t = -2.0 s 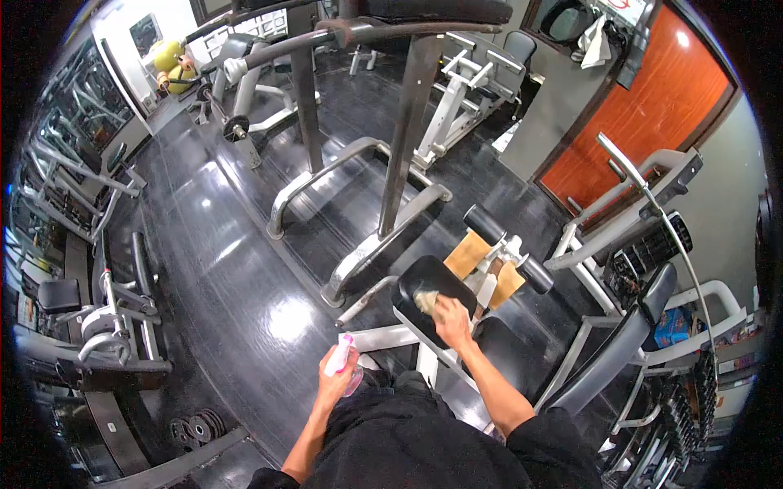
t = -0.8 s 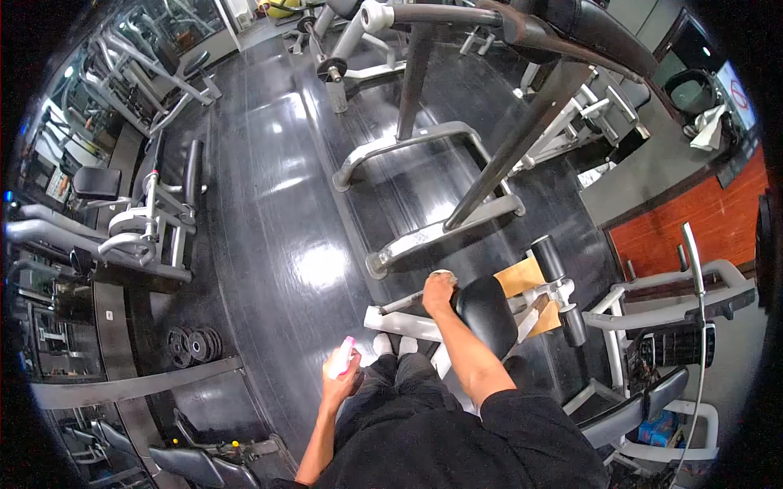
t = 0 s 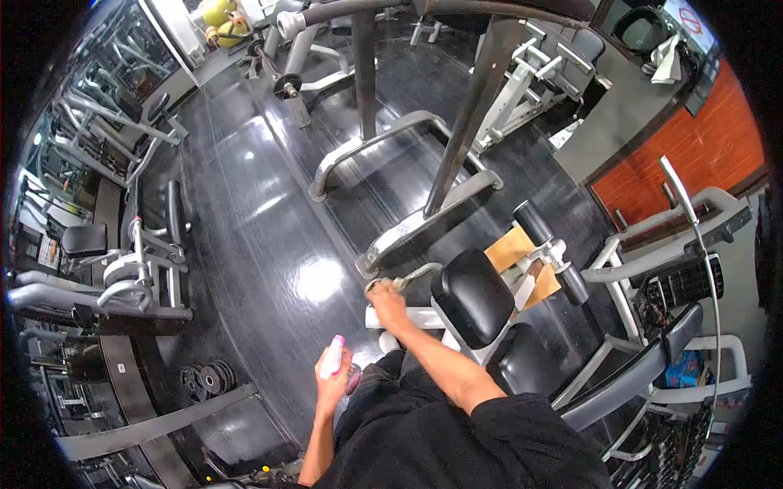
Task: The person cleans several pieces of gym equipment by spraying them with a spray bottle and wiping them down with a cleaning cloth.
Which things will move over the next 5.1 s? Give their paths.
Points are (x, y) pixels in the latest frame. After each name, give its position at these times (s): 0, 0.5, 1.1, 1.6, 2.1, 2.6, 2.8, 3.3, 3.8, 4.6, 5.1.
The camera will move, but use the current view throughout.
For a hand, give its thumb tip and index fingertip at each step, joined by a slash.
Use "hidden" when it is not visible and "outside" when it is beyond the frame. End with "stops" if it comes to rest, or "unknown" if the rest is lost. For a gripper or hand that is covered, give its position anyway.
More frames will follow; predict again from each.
pink and white spray bottle: (335, 361) (369, 357) (445, 373) (454, 375) (474, 373) (472, 375) (459, 376) (466, 391) (480, 383) (493, 380) (505, 394)
beige cleaning cloth: (380, 287) (409, 334) (518, 305) (495, 333) (546, 346) (542, 363) (543, 363) (542, 361) (547, 366) (553, 408) (542, 419)
left hand: (349, 353)/(347, 354) (389, 361)/(384, 353) (455, 389)/(459, 363) (465, 384)/(470, 369) (481, 381)/(484, 373) (483, 387)/(485, 377) (471, 383)/(470, 369) (473, 403)/(481, 387) (490, 388)/(487, 382) (500, 386)/(491, 381) (510, 401)/(505, 392)
right hand: (374, 301)/(369, 298) (414, 331)/(412, 315) (512, 315)/(516, 304) (497, 333)/(498, 329) (555, 351)/(556, 344) (539, 375)/(548, 372) (540, 374)/(551, 371) (539, 373)/(549, 368) (544, 379)/(552, 374) (554, 417)/(561, 418) (539, 428)/(548, 428)

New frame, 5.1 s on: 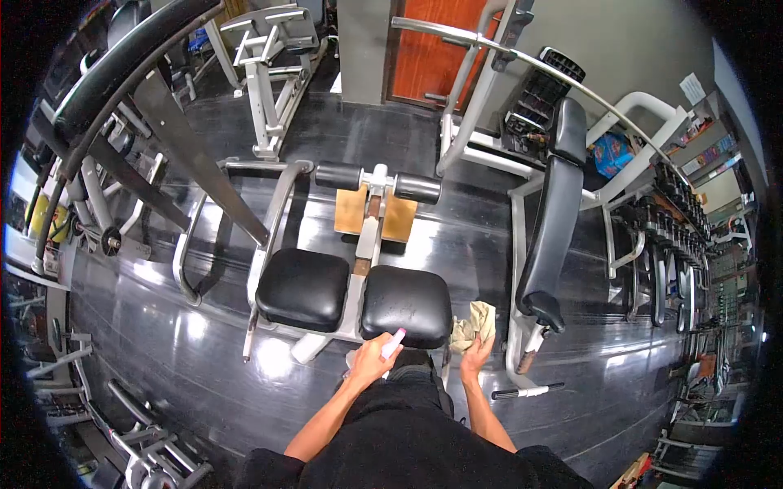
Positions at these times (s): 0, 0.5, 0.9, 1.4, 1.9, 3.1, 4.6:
pink and white spray bottle: (391, 346) (373, 343) (374, 348) (363, 351) (364, 343) (361, 355) (339, 372)
beige cleaning cloth: (473, 326) (470, 311) (428, 287) (379, 262) (416, 268) (389, 267) (453, 273)
left hand: (402, 348)/(392, 343) (382, 344)/(373, 343) (386, 350)/(378, 349) (375, 350)/(368, 351) (378, 340)/(371, 340) (376, 353)/(371, 353) (353, 369)/(348, 370)
right hand: (477, 336)/(489, 328) (471, 323)/(480, 312) (432, 299)/(435, 285) (386, 269)/(376, 258) (424, 267)/(409, 264) (383, 276)/(372, 271) (459, 277)/(456, 271)

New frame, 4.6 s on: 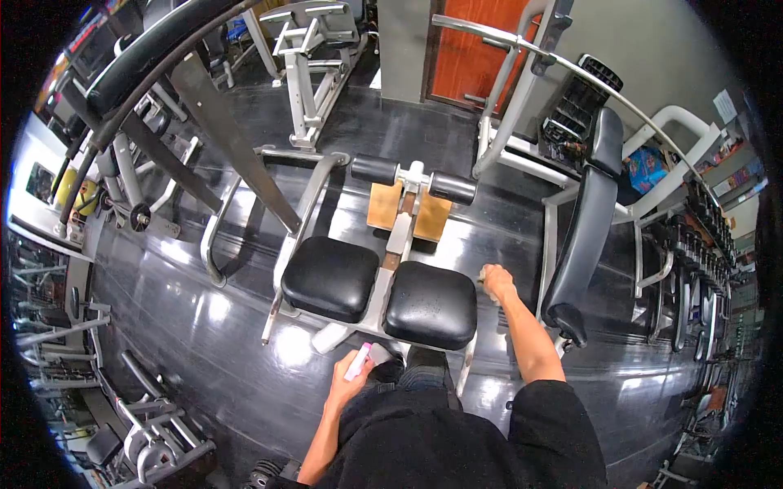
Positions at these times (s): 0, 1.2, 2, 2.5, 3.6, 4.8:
pink and white spray bottle: (357, 363) (369, 362) (371, 361) (381, 361) (339, 398) (346, 376)
beige cleaning cloth: (482, 275) (400, 262) (478, 302) (476, 338) (389, 259) (447, 334)
left hand: (371, 362)/(367, 363) (383, 361)/(377, 361) (385, 363)/(379, 362) (394, 364)/(387, 363) (352, 392)/(347, 394) (358, 373)/(354, 374)
right hand: (488, 280)/(485, 274) (406, 260)/(404, 263) (478, 305)/(474, 301) (469, 348)/(469, 346) (390, 274)/(391, 271) (462, 311)/(450, 308)

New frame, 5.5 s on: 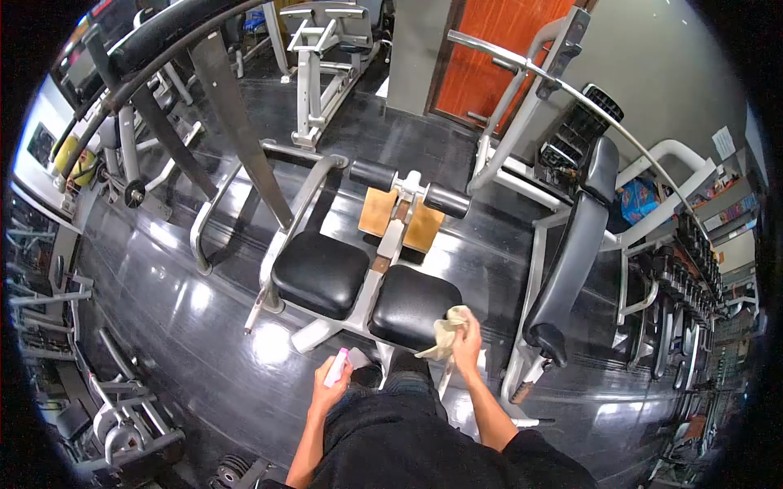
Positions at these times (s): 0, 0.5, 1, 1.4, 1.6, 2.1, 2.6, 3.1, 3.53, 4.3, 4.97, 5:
beige cleaning cloth: (447, 335) (397, 252) (420, 278) (444, 285) (437, 275) (448, 290) (431, 283) (444, 292) (425, 283) (447, 309) (414, 299) (417, 301)
right hand: (459, 327)/(464, 310) (405, 260)/(401, 246) (429, 282)/(424, 272) (449, 285)/(447, 279) (412, 275)/(410, 271) (446, 300)/(443, 292) (393, 283)/(393, 278) (444, 308)/(441, 298) (405, 289)/(405, 280) (449, 313)/(448, 307) (400, 324)/(398, 313) (403, 329)/(401, 318)

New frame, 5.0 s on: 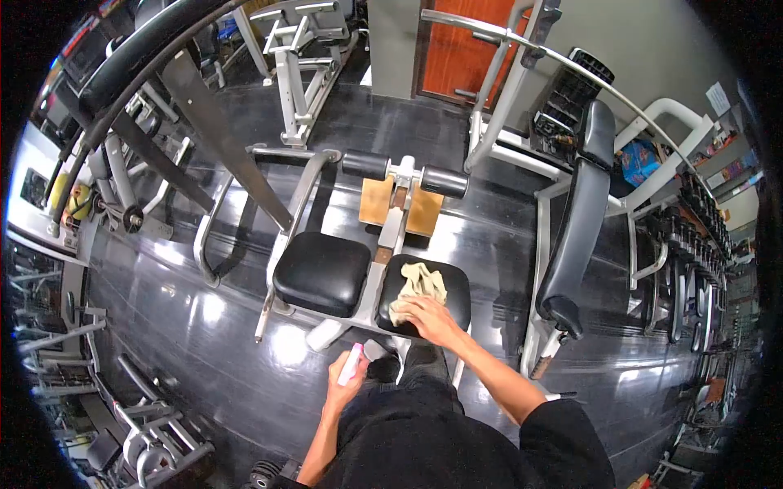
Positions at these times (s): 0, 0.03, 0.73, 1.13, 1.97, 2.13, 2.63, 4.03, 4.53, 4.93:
pink and white spray bottle: (351, 364) (350, 365) (333, 378) (333, 372) (327, 364) (332, 357) (320, 358) (334, 350) (340, 358) (366, 331)
beige cleaning cloth: (418, 289) (421, 291) (398, 301) (469, 306) (455, 341) (414, 339) (431, 312) (386, 287) (397, 277) (441, 302)
left hand: (365, 359)/(362, 360) (365, 360)/(362, 360) (346, 371)/(343, 372) (348, 365)/(345, 365) (339, 356)/(337, 356) (345, 349)/(342, 349) (336, 352)/(334, 352) (349, 346)/(346, 345) (352, 352)/(347, 351) (385, 339)/(383, 336)
right hand: (407, 315)/(403, 304) (410, 320)/(406, 309) (402, 342)/(392, 336) (463, 326)/(462, 318) (453, 341)/(454, 337) (416, 341)/(413, 335) (444, 316)/(444, 301) (385, 278)/(382, 268) (403, 284)/(401, 276) (451, 314)/(452, 303)

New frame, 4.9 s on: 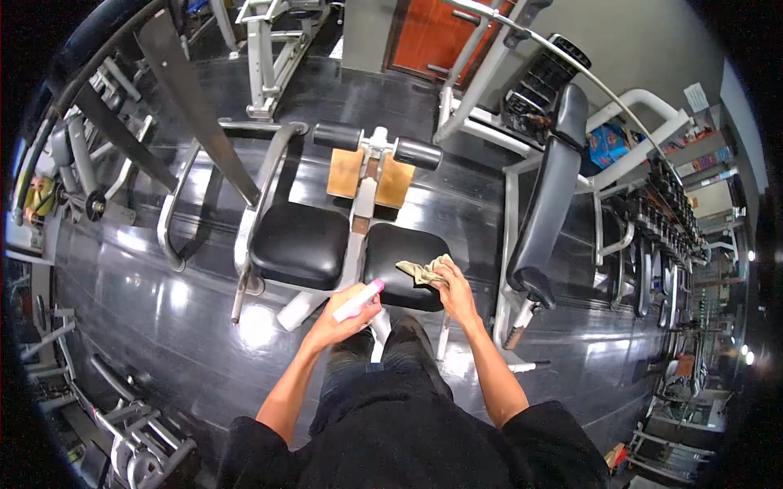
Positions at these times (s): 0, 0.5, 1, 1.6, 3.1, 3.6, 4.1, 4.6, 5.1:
pink and white spray bottle: (358, 301) (354, 337) (398, 355) (438, 386) (436, 380) (442, 369) (431, 384) stops
beige cleaning cloth: (426, 270) (420, 267) (467, 278) (444, 314) (480, 312) (481, 315) (432, 341) (439, 328) (447, 294)
left hand: (379, 309)/(376, 305) (373, 341)/(368, 340) (414, 357)/(409, 354) (453, 379)/(448, 379) (445, 377)/(437, 378) (450, 367)/(441, 368) (441, 380)/(435, 382) stops
right hand: (437, 282)/(437, 271) (423, 279)/(428, 267) (477, 277)/(478, 270) (449, 331)/(440, 324) (486, 306)/(483, 297) (484, 311)/(482, 301) (445, 349)/(437, 351) (453, 333)/(443, 333) (451, 315)/(444, 311)

